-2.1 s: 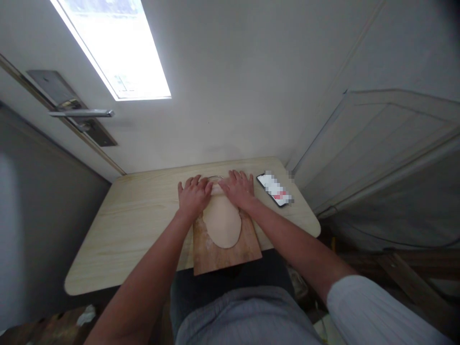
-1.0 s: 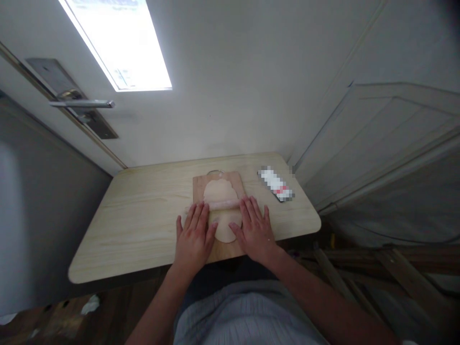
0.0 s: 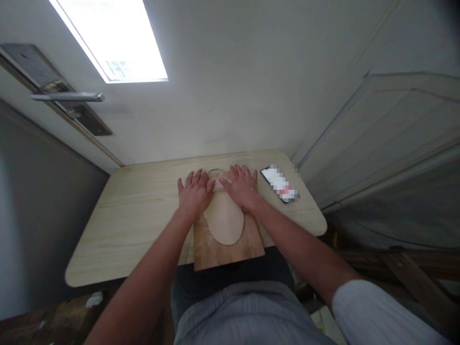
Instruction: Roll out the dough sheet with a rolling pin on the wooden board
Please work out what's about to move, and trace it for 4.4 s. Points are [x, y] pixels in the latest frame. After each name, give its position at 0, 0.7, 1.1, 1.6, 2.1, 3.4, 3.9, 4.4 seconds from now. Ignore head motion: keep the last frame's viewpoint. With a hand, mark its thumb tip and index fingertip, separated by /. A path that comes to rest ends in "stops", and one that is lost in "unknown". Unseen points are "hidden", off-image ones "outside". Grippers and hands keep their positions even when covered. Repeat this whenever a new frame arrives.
wooden rolling pin: [219, 187] [216, 179] [216, 179] [218, 184] [221, 195] [222, 202] [220, 195] [220, 196]
left hand: [213, 182]/[208, 172] [211, 169]/[211, 168] [211, 168]/[210, 164] [213, 177]/[210, 171] [214, 196]/[208, 183] [212, 186]/[209, 179] [210, 172]/[208, 169] [211, 175]/[208, 172]
right hand: [221, 178]/[230, 167] [216, 164]/[225, 163] [217, 164]/[225, 160] [221, 175]/[229, 168] [224, 193]/[232, 178] [225, 182]/[233, 176] [222, 168]/[231, 165] [223, 170]/[232, 167]

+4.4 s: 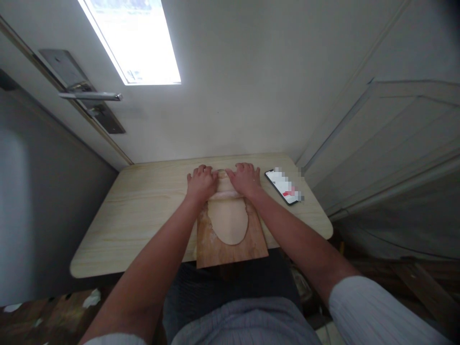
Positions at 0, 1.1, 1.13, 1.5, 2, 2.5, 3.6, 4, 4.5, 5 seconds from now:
wooden rolling pin: [224, 196] [226, 207] [226, 207] [226, 214] [228, 222] [229, 226] [225, 204] [224, 196] [225, 201] [227, 216]
left hand: [216, 174]/[213, 171] [218, 195]/[214, 185] [218, 196]/[214, 185] [219, 203]/[216, 191] [221, 223]/[221, 211] [221, 234]/[222, 219] [218, 191]/[217, 181] [216, 175]/[215, 170] [218, 185]/[216, 177] [222, 210]/[220, 196]
right hand: [228, 169]/[236, 167] [233, 193]/[240, 181] [233, 194]/[240, 181] [233, 201]/[241, 187] [236, 224]/[241, 206] [236, 241]/[244, 215] [229, 190]/[234, 178] [227, 172]/[233, 165] [228, 182]/[236, 170] [232, 209]/[239, 193]

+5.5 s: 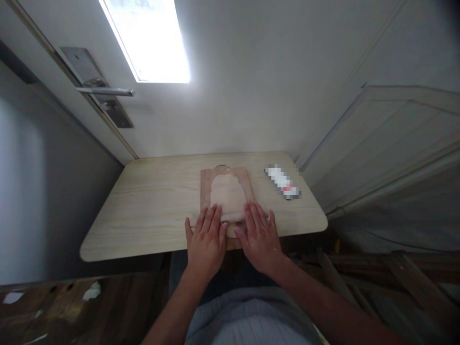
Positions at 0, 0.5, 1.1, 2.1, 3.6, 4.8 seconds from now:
wooden rolling pin: [231, 217] [229, 209] [226, 193] [224, 187] [226, 190] [230, 217]
left hand: [224, 225]/[223, 207] [224, 210]/[222, 195] [222, 186]/[218, 176] [218, 162]/[215, 165] [220, 171]/[217, 167] [225, 226]/[226, 208]
right hand: [237, 228]/[244, 206] [235, 211]/[241, 193] [230, 185]/[235, 174] [227, 164]/[233, 162] [231, 169]/[238, 162] [237, 233]/[242, 209]

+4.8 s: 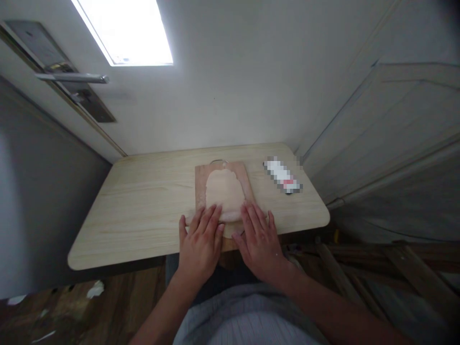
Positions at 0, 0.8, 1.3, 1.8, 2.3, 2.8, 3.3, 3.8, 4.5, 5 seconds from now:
wooden rolling pin: [227, 217] [228, 221] [227, 211] [225, 202] [223, 192] [222, 185] [223, 187] [225, 199] [230, 220] [228, 229]
left hand: [222, 227]/[223, 208] [221, 238]/[223, 216] [221, 217]/[221, 199] [220, 197]/[220, 183] [218, 178]/[218, 167] [216, 165]/[214, 160] [216, 170]/[215, 164] [221, 191]/[218, 178] [222, 239]/[224, 216] [222, 255]/[225, 233]
right hand: [235, 233]/[240, 208] [234, 247]/[242, 216] [232, 224]/[238, 199] [229, 198]/[233, 181] [224, 176]/[228, 163] [222, 163]/[229, 155] [229, 166]/[237, 158] [231, 190]/[237, 175] [242, 243]/[245, 216] [251, 248]/[249, 229]

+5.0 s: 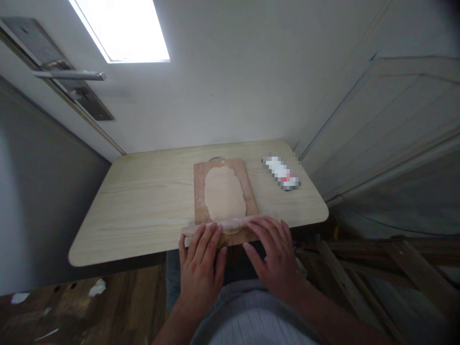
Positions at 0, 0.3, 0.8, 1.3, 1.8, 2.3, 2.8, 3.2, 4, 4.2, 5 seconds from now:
wooden rolling pin: [226, 225] [227, 223] [227, 223] [228, 227] [230, 227] [228, 216] [228, 217] [231, 231] [229, 225] [228, 221] [227, 215]
left hand: [220, 251]/[223, 229] [220, 245]/[223, 228] [216, 237]/[216, 222] [216, 238]/[217, 225] [210, 230]/[212, 213] [213, 217]/[211, 203] [214, 215]/[210, 204] [215, 229]/[213, 215] [216, 231]/[214, 212] [216, 224]/[213, 207] [212, 210]/[213, 196]
right hand: [249, 243]/[248, 224] [248, 219]/[246, 205] [242, 230]/[243, 215] [247, 231]/[245, 220] [253, 228]/[250, 212] [246, 207]/[246, 194] [245, 206]/[246, 197] [248, 222]/[249, 212] [246, 220]/[247, 206] [244, 213]/[245, 199] [242, 201]/[243, 186]

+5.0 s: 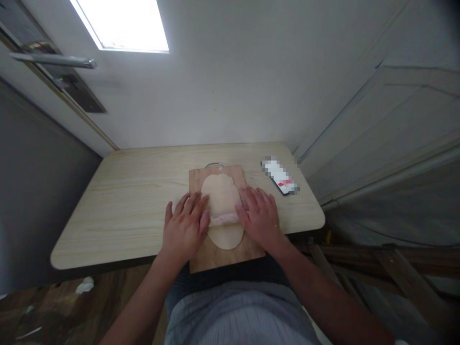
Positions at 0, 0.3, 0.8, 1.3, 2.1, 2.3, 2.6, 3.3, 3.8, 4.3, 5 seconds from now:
wooden rolling pin: [223, 219] [224, 221] [225, 229] [225, 225] [223, 216] [223, 212] [222, 210] [224, 218] [222, 215] [222, 210] [221, 204]
left hand: [207, 213]/[209, 198] [208, 224]/[207, 208] [212, 238]/[210, 223] [210, 233]/[208, 213] [210, 215]/[209, 199] [209, 208]/[208, 193] [208, 205]/[208, 190] [210, 219]/[208, 201] [211, 200]/[211, 184] [209, 191]/[211, 178] [209, 179]/[209, 173]
right hand: [239, 205]/[241, 189] [243, 220]/[246, 203] [245, 237]/[245, 220] [244, 221]/[243, 206] [237, 205]/[239, 191] [236, 199]/[239, 186] [237, 197]/[239, 184] [239, 206]/[242, 189] [234, 196]/[234, 185] [231, 186]/[233, 179] [230, 176]/[233, 170]

